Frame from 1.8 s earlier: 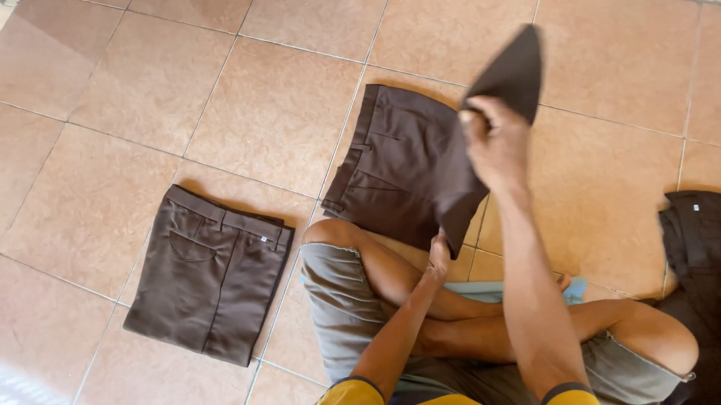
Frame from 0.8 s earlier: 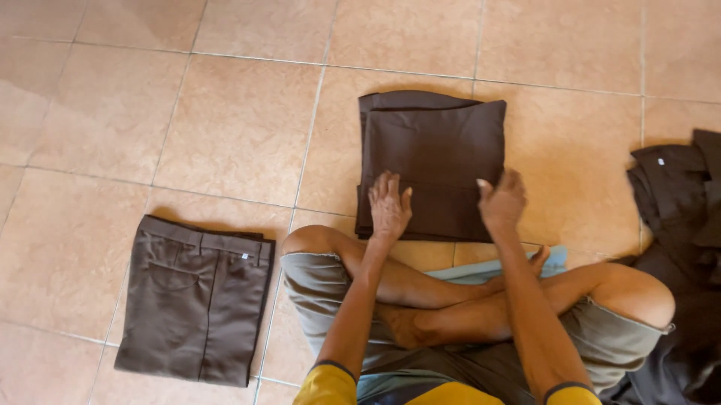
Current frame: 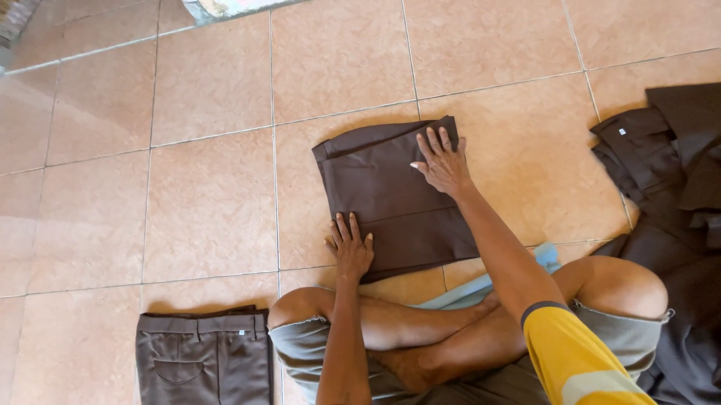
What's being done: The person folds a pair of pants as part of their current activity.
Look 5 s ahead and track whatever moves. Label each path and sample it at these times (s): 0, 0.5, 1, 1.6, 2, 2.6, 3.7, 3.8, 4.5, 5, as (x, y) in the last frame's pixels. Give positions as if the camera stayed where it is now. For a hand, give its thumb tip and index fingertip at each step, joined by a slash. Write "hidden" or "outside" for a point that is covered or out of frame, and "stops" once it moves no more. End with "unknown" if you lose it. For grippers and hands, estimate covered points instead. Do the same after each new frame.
dark brown pants: (397, 197) (401, 193) (403, 199) (394, 202) (327, 177) (397, 197) (422, 192) (418, 193) (425, 195) (426, 193)
left hand: (370, 236)/(352, 216) (369, 234)/(351, 213) (352, 233)/(329, 221) (348, 206)/(339, 201) (386, 180)/(388, 172) (418, 255)/(415, 246) (389, 269)/(383, 269) (382, 252)/(377, 256) (333, 210)/(329, 215) (329, 207)/(328, 209)
right hand: (414, 162)/(418, 137) (461, 137)/(469, 131) (463, 215)/(482, 217) (420, 196)/(433, 179) (411, 136)/(366, 126) (435, 231)/(460, 222) (485, 190)/(505, 175) (453, 208)/(478, 190) (422, 265)/(422, 238) (430, 265)/(422, 238)

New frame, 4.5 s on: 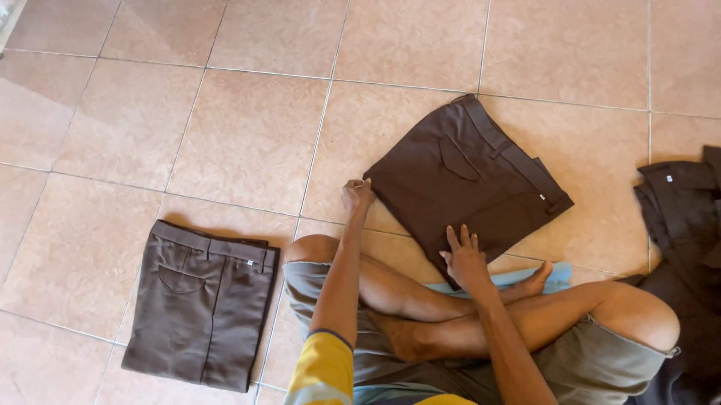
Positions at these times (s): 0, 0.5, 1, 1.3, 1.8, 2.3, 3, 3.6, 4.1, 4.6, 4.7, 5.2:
dark brown pants: (464, 189) (466, 188) (464, 189) (431, 182) (418, 185) (421, 186) (421, 189) (422, 190) (424, 190) stops
left hand: (369, 180)/(363, 183) (367, 175)/(365, 176) (417, 224)/(389, 207) (362, 197)/(347, 177) (380, 200)/(366, 182) (396, 204)/(374, 184) (394, 204)/(371, 183) (397, 199)/(371, 173) (392, 199)/(367, 172) (402, 208)/(371, 178) (407, 209)/(378, 178) (399, 204)/(374, 176)
right hand: (443, 254)/(450, 229) (449, 256)/(449, 228) (449, 252)/(451, 228) (442, 249)/(439, 246) (469, 241)/(485, 234) (485, 218)/(496, 218) (465, 206)/(496, 195) (452, 215)/(471, 195) (466, 209)/(490, 197) (476, 208)/(502, 209) (469, 204)/(499, 192) (468, 204)/(498, 190)

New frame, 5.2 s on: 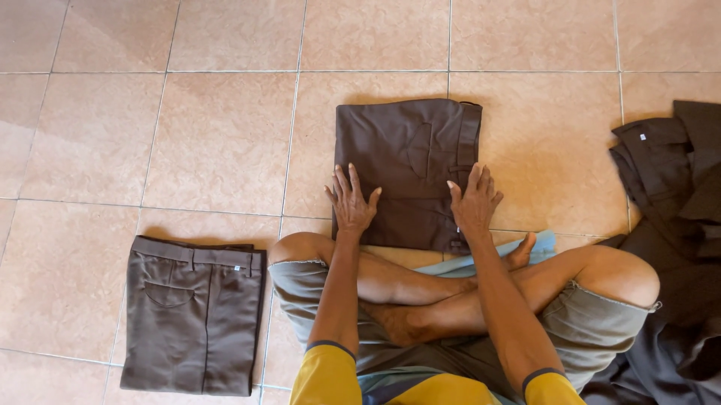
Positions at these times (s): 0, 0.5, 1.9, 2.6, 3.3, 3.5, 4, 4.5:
left hand: (380, 190)/(351, 165) (367, 187)/(335, 170) (392, 234)/(361, 190) (391, 234)/(358, 189) (379, 222)/(355, 188) (375, 205)/(350, 181) (364, 194)/(341, 188) (361, 190)/(347, 180)
right hand: (449, 182)/(477, 164) (461, 180)/(491, 183) (432, 205)/(455, 176) (458, 198)/(489, 193) (457, 193)/(488, 178) (461, 185)/(500, 176) (457, 191)/(490, 190) (469, 176)/(481, 172)

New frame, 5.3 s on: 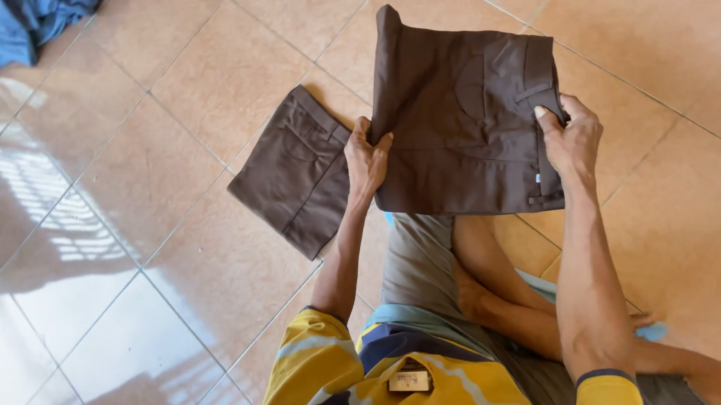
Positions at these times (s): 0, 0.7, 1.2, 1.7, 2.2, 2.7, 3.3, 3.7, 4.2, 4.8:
dark brown pants: (467, 121) (285, 159) (268, 163) (288, 169) (326, 166) stops
left hand: (387, 136)/(366, 141) (253, 206)/(249, 214) (248, 216)/(248, 227) (285, 223)/(259, 235) (364, 147)/(321, 135) (697, 212)/(686, 145) outside outside outside outside
right hand: (542, 110)/(548, 108) (337, 115)/(336, 102) (312, 119)/(310, 105) (353, 181)/(346, 160) (436, 134)/(453, 103) outside outside outside outside outside

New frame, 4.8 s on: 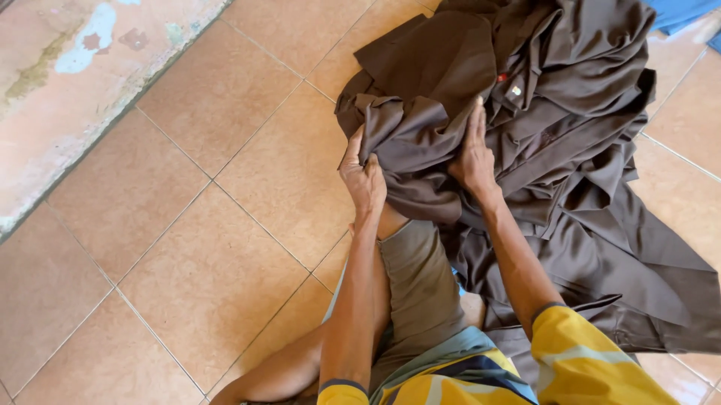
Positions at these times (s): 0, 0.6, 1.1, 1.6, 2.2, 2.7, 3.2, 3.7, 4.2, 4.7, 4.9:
dark brown pants: (419, 124) (261, 204) (254, 267) (261, 259) (198, 311) (210, 304) (210, 299) (225, 299) (223, 302) (219, 301) (195, 318)
left hand: (373, 153)/(368, 119) (193, 236)/(167, 216) (231, 314)/(210, 323) (270, 294)/(254, 296) (167, 322)/(159, 293) (270, 322)/(236, 324) (291, 318)/(237, 313) (229, 346)/(217, 329) (269, 318)/(238, 310) (255, 315)/(217, 316) (265, 306)/(220, 298)
right hand: (456, 163)/(479, 96) (306, 192)/(304, 183) (273, 276)/(276, 254) (296, 253)/(297, 235) (234, 378)/(231, 339) (280, 282)/(305, 258) (280, 280)/(285, 268) (265, 240)/(249, 225) (270, 257)/(297, 248) (277, 265)/(271, 259) (259, 289)/(249, 282)

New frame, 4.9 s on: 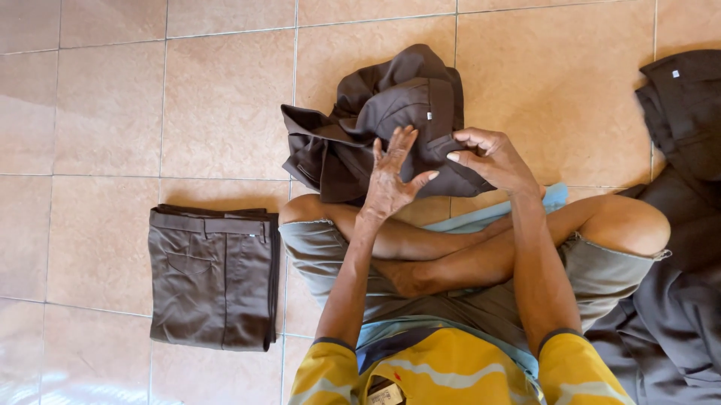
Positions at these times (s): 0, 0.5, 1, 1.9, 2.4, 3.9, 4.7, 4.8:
dark brown pants: (383, 126) (385, 127) (380, 129) (395, 149) (406, 137) (392, 137) (443, 108) (443, 112)
left hand: (438, 177)/(416, 132) (426, 162)/(425, 152) (326, 159)/(330, 163) (431, 146)/(431, 132) (371, 105)/(377, 110) (420, 122)/(410, 114) (332, 110)/(329, 115) (327, 125)/(327, 132)
right hand: (450, 159)/(449, 144) (438, 162)/(425, 146) (446, 173)/(450, 152) (458, 153)/(455, 172) (426, 174)/(434, 139) (411, 197)/(403, 194) (500, 147)/(509, 122) (523, 151)/(528, 140)

